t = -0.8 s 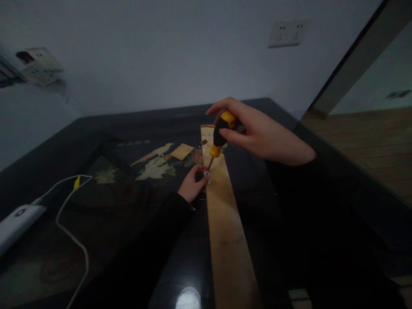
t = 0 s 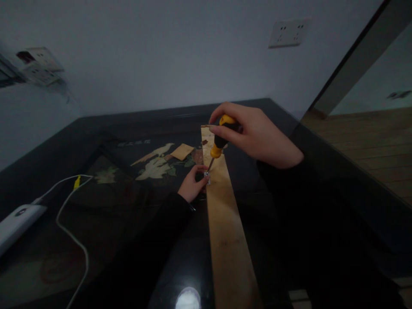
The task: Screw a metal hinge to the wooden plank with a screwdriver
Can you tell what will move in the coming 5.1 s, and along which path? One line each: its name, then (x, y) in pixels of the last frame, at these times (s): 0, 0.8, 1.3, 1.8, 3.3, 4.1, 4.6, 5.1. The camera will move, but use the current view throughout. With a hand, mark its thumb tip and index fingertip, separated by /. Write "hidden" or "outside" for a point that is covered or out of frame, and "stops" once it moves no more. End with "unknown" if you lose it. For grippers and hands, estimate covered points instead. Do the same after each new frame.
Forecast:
yellow and black screwdriver: (218, 147) (217, 145) (218, 146) (216, 147) (222, 135) (225, 134) stops
left hand: (211, 177)/(208, 169) (207, 176)/(201, 162) (208, 174)/(203, 163) (208, 174)/(203, 161) (209, 177)/(201, 160) (210, 177)/(204, 161) (209, 175)/(205, 163) (191, 175)/(192, 166)
right hand: (212, 130)/(209, 125) (209, 131)/(210, 123) (208, 132)/(210, 124) (209, 139)/(206, 125) (220, 124)/(217, 98) (222, 124)/(218, 98) (223, 123)/(220, 97) (224, 123)/(222, 95)

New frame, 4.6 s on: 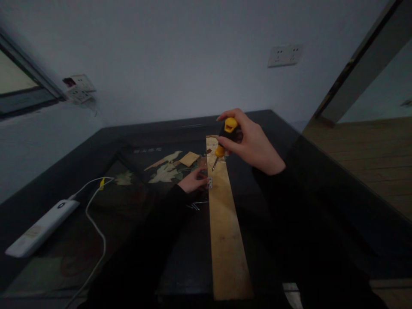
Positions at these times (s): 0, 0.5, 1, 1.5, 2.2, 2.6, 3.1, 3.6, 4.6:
yellow and black screwdriver: (222, 148) (223, 148) (224, 150) (225, 150) (230, 149) (230, 146) (226, 146) (219, 155) (213, 161)
small metal screw: hidden hidden hidden (189, 206) (193, 193) (210, 182) stops
left hand: (212, 180)/(209, 170) (196, 179)/(197, 172) (190, 211)/(191, 208) (190, 207)/(190, 204) (196, 196)/(195, 191) (210, 182)/(210, 179) (210, 184)/(211, 182) stops
right hand: (220, 140)/(218, 122) (221, 140)/(219, 121) (220, 137)/(223, 125) (225, 135)/(227, 123) (227, 133)/(229, 121) (229, 132)/(231, 121) (224, 133)/(226, 122) (216, 142)/(216, 132) (205, 153)/(207, 137)

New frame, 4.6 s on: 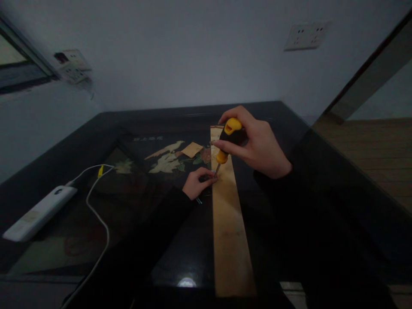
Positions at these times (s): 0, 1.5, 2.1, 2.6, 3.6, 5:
yellow and black screwdriver: (223, 154) (223, 155) (230, 155) (232, 154) (228, 155) (222, 162)
long wooden plank: (227, 204) (227, 204) (236, 206) (234, 207) (228, 205) (228, 208)
left hand: (217, 179)/(216, 177) (211, 175)/(210, 167) (213, 175)/(216, 170) (218, 178)/(216, 170) (213, 179)/(214, 172) (216, 181)/(213, 175)
right hand: (216, 144)/(218, 125) (219, 142)/(215, 132) (223, 140)/(221, 132) (226, 136)/(225, 129) (234, 145)/(225, 130) (220, 148)/(218, 141)

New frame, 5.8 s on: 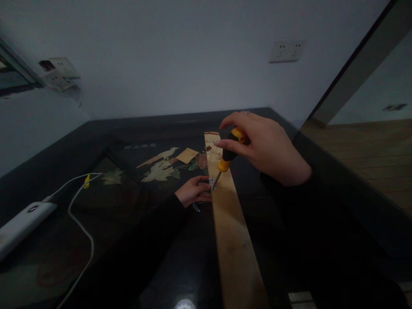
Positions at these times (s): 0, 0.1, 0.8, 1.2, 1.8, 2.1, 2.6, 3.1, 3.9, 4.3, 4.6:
right hand: (219, 140)/(222, 133) (224, 141)/(220, 133) (221, 144)/(210, 126) (212, 139)/(218, 136) (219, 138)/(224, 133) (220, 138)/(222, 140) (224, 142)/(221, 141) (224, 147)/(219, 135) (220, 143)/(224, 137) (213, 144)/(227, 134) (214, 150)/(221, 136)

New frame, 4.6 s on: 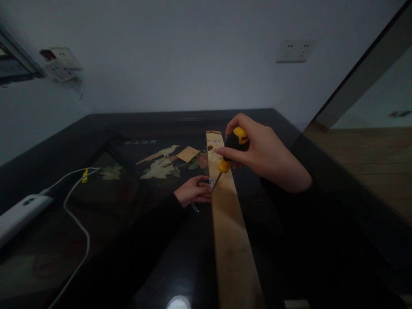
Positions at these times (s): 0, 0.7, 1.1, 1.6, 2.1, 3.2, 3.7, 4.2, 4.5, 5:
yellow and black screwdriver: (225, 164) (231, 149) (227, 154) (230, 151) (231, 149) (226, 157) stops
left hand: (215, 191)/(212, 180) (215, 191)/(212, 180) (216, 190)/(212, 180) (216, 191)/(212, 180) (216, 191)/(212, 180) (216, 190)/(212, 180) (215, 190)/(211, 180) (214, 184)/(212, 181) stops
right hand: (217, 151)/(225, 136) (230, 135)/(232, 123) (226, 138)/(227, 127) (228, 133)/(230, 123) (228, 130)/(232, 122) (228, 137)/(227, 136) (236, 139)/(225, 133) (238, 139)/(228, 125) (232, 136)/(232, 135) (232, 140)/(230, 135)

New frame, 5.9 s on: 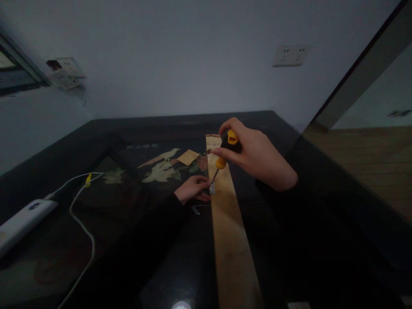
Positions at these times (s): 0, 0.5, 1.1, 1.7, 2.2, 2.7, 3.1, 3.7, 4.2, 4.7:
yellow and black screwdriver: (222, 160) (220, 161) (237, 147) (246, 180) (254, 176) (251, 178) stops
small square wood piece: (188, 157) (188, 157) (188, 157) (188, 157) (188, 157) (192, 156) (195, 168) (189, 174) (186, 173) (185, 174)
left hand: (214, 183)/(211, 183) (214, 183)/(211, 183) (214, 182)/(211, 183) (207, 184)/(207, 183) (186, 166)/(188, 164) (196, 159)/(187, 150) (198, 172)/(191, 155) (195, 181)/(190, 164) (192, 178)/(186, 163) (191, 179)/(184, 163)
right hand: (214, 150)/(218, 136) (217, 149)/(217, 140) (251, 141)/(262, 139) (261, 185)/(269, 191) (257, 187)/(257, 182) (256, 192)/(250, 186) (254, 194)/(249, 184) (208, 195)/(207, 182) (200, 186)/(200, 183) (200, 202)/(202, 186)

